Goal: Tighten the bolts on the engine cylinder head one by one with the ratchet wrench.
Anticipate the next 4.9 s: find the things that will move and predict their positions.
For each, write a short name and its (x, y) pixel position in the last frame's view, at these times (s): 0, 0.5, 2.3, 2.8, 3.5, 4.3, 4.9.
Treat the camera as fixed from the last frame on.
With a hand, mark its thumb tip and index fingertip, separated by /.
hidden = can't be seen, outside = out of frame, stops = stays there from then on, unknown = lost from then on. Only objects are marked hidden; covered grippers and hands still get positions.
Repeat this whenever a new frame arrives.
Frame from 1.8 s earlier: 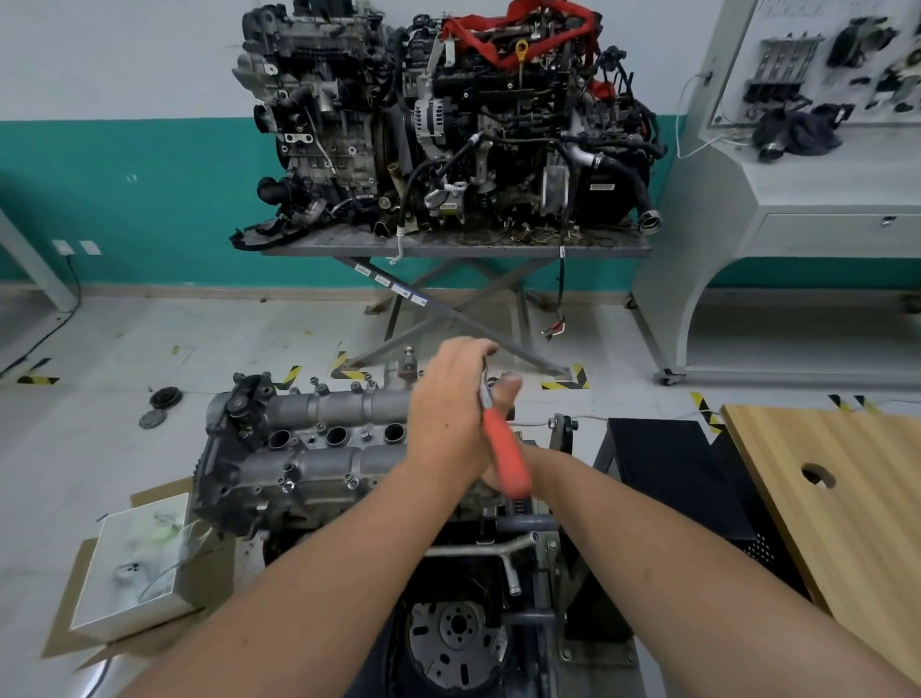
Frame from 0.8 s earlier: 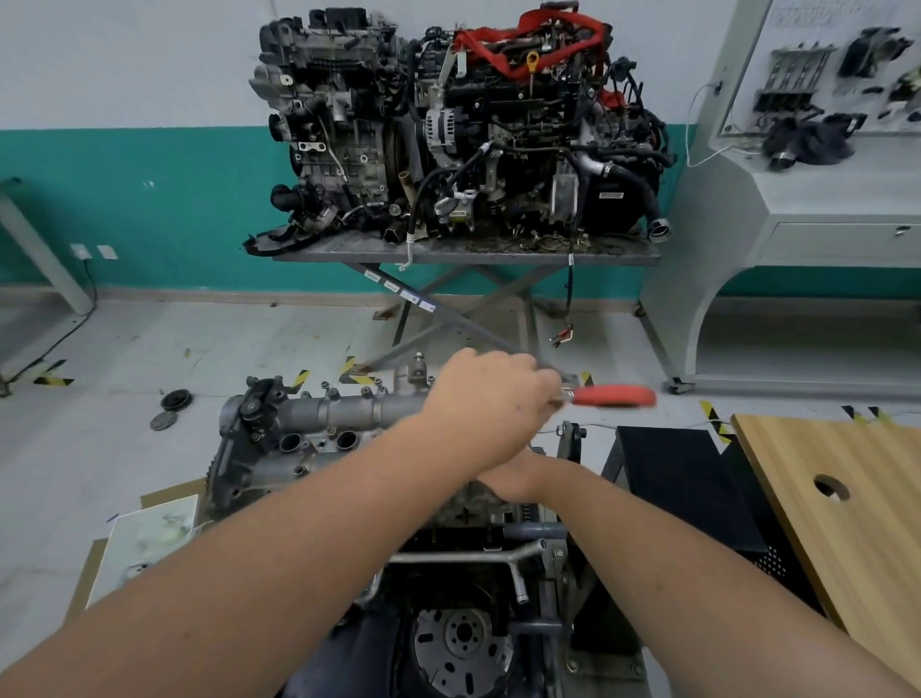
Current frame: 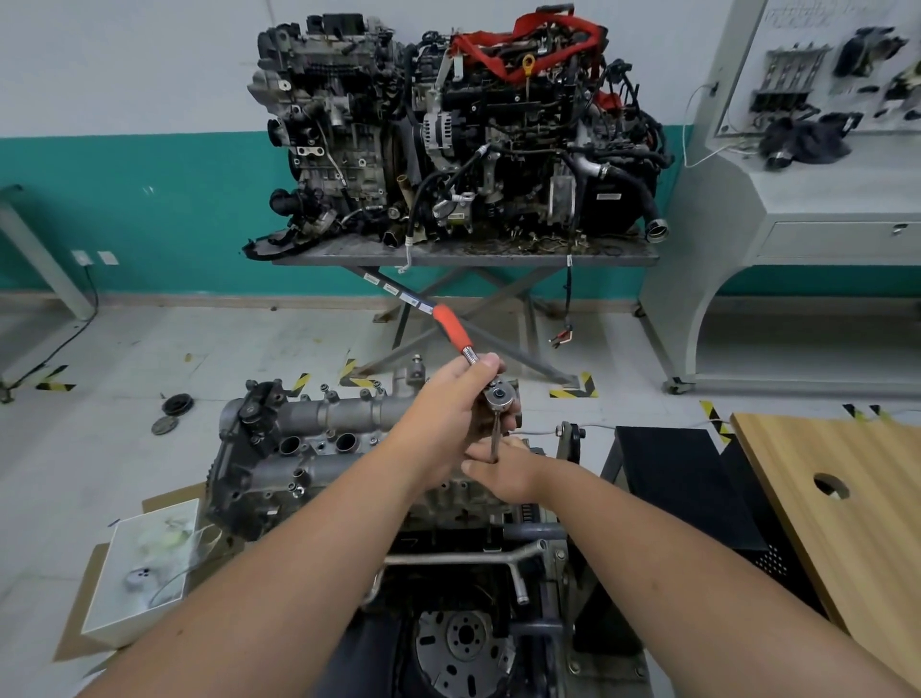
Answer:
red-handled ratchet wrench with extension bit: (466, 347) (565, 390) (572, 416) (498, 477) (453, 430) (551, 446) (421, 368)
left hand: (493, 360)/(502, 375) (550, 388)/(517, 394) (496, 364)/(516, 394) (507, 392)/(540, 391) (499, 359)/(534, 378) (558, 406)/(506, 412) (471, 346)/(492, 364)
right hand: (462, 459)/(443, 471) (463, 462)/(453, 451) (462, 462)/(457, 469) (465, 460)/(463, 461) (470, 465)/(459, 488) unknown

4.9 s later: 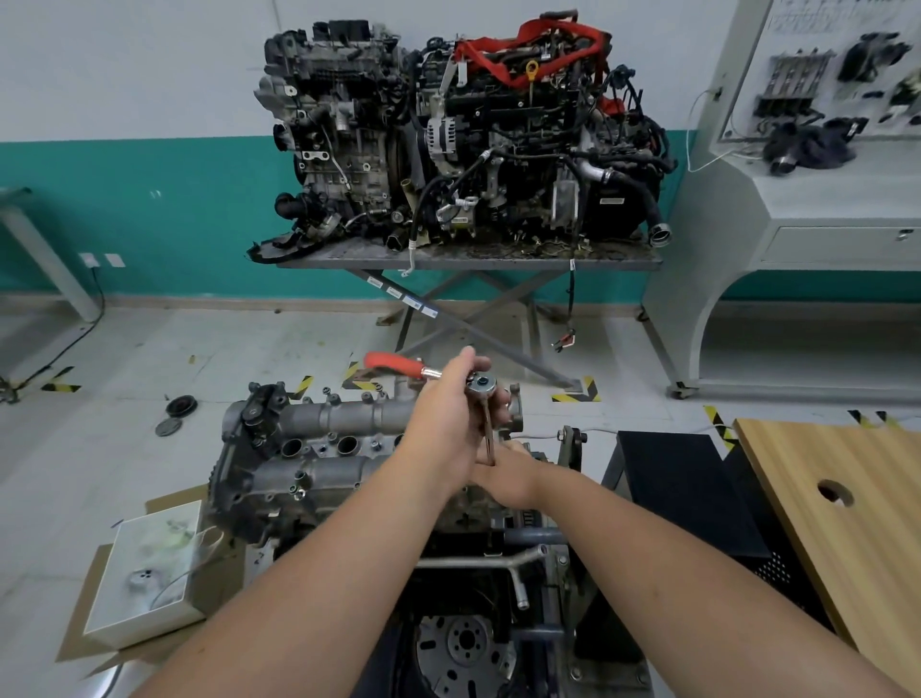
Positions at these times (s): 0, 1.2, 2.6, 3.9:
red-handled ratchet wrench with extension bit: (422, 371) (482, 440) (436, 360) (470, 442)
left hand: (472, 351)/(492, 368) (517, 367)/(533, 373) (475, 356)/(495, 371) (514, 365)/(542, 374)
right hand: (463, 462)/(462, 449) (473, 464)/(459, 467) (460, 465)/(444, 480) (468, 474)/(460, 488)

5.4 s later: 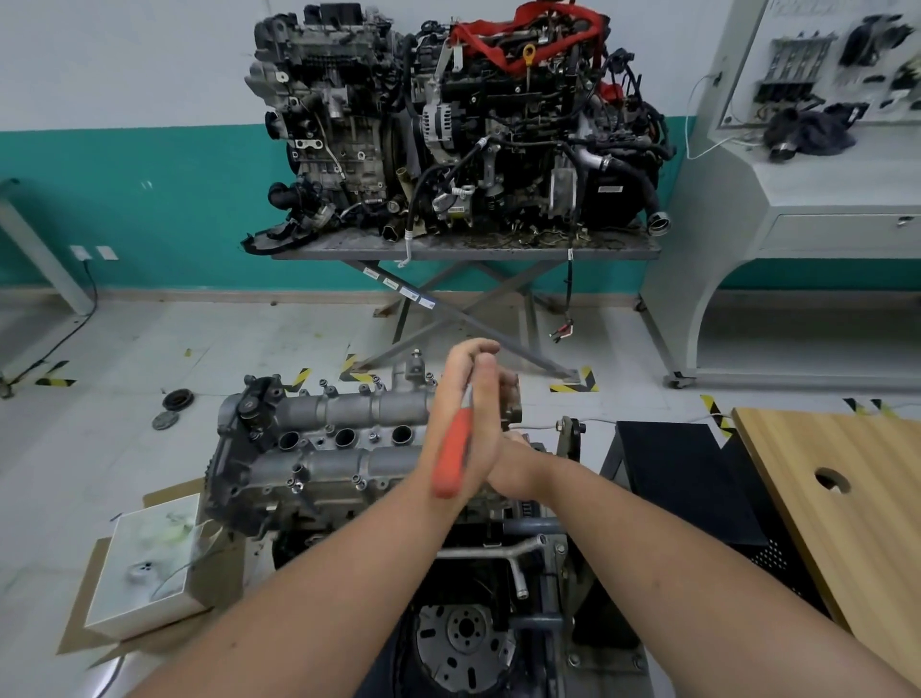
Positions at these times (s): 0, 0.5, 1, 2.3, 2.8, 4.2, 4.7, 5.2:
red-handled ratchet wrench with extension bit: hidden (478, 336) (546, 454) (450, 416) (466, 339) (479, 337) (566, 446) (442, 348)

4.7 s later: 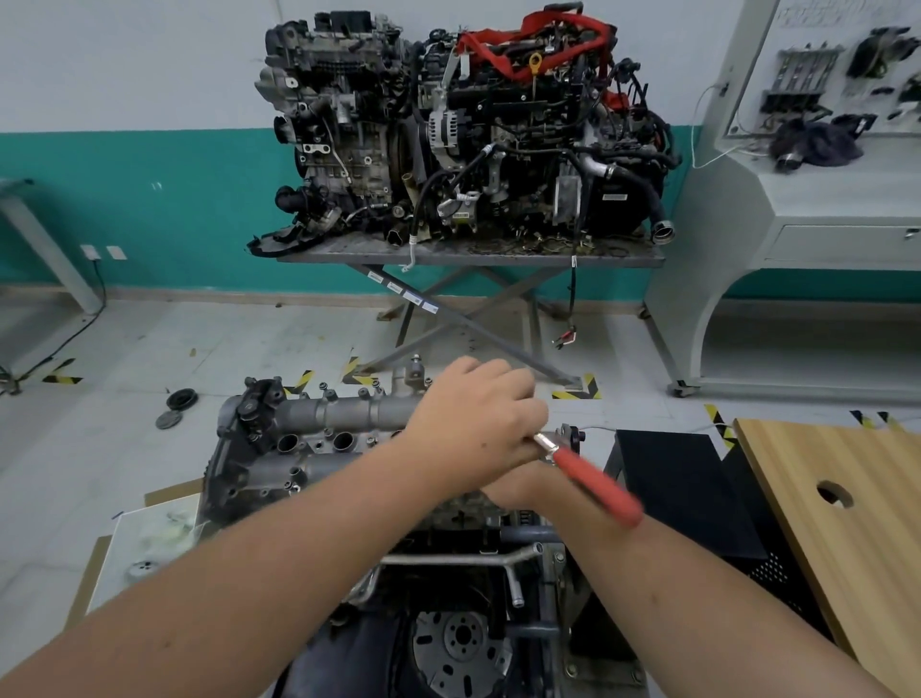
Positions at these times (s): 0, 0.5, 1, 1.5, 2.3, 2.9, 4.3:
red-handled ratchet wrench with extension bit: (560, 455) (441, 354) (546, 370) (412, 401) (554, 375) (439, 353) (450, 356)
left hand: (559, 440)/(517, 438) (486, 348)/(502, 371) (506, 373)/(501, 378) (454, 350)/(499, 360) (524, 382)/(510, 398) (485, 356)/(502, 373) (502, 362)/(508, 384)

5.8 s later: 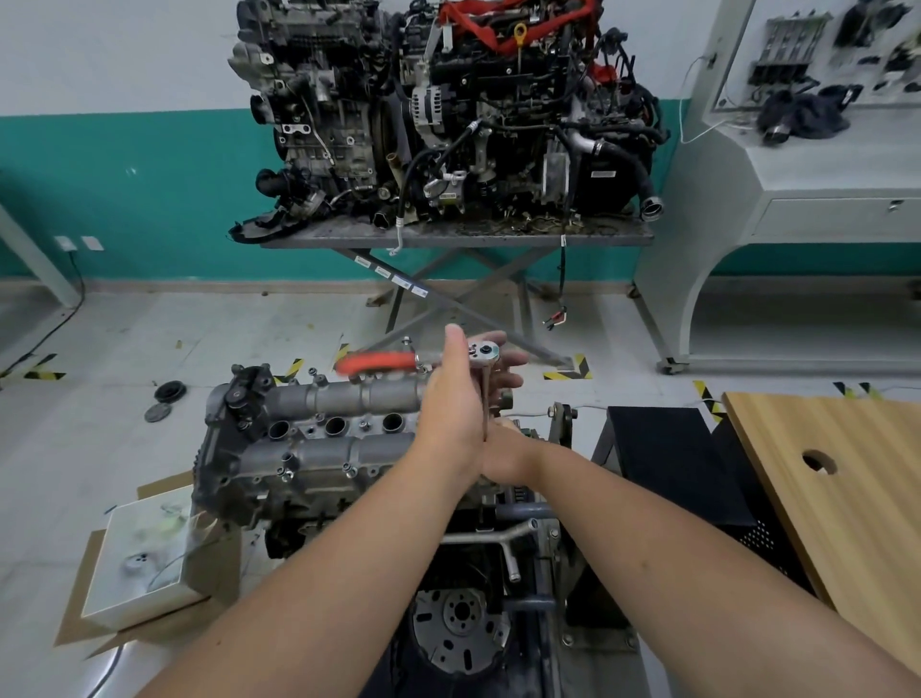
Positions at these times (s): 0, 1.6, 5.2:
red-handled ratchet wrench with extension bit: (413, 361) (425, 398) (413, 351)
right hand: (465, 446)/(445, 466) (455, 437)/(466, 427) (449, 444)/(458, 470)

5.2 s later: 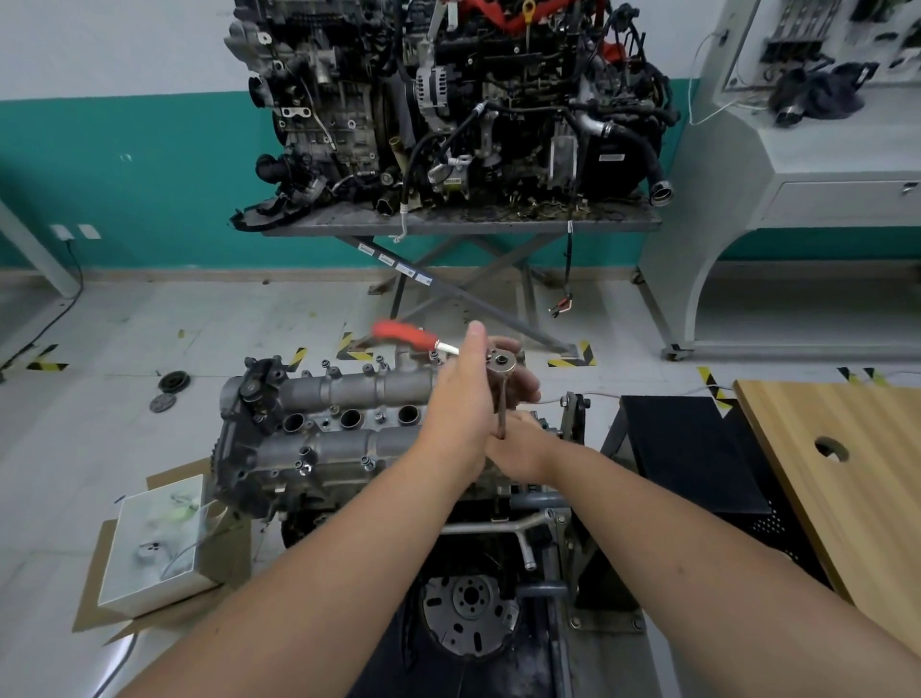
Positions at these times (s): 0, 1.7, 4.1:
red-handled ratchet wrench with extension bit: (433, 344) (431, 339) (499, 314)
left hand: (477, 322)/(523, 349) (468, 310)/(521, 339) (527, 327)/(541, 349)
right hand: (468, 436)/(477, 463) (474, 433)/(482, 421) (473, 433)/(474, 415)

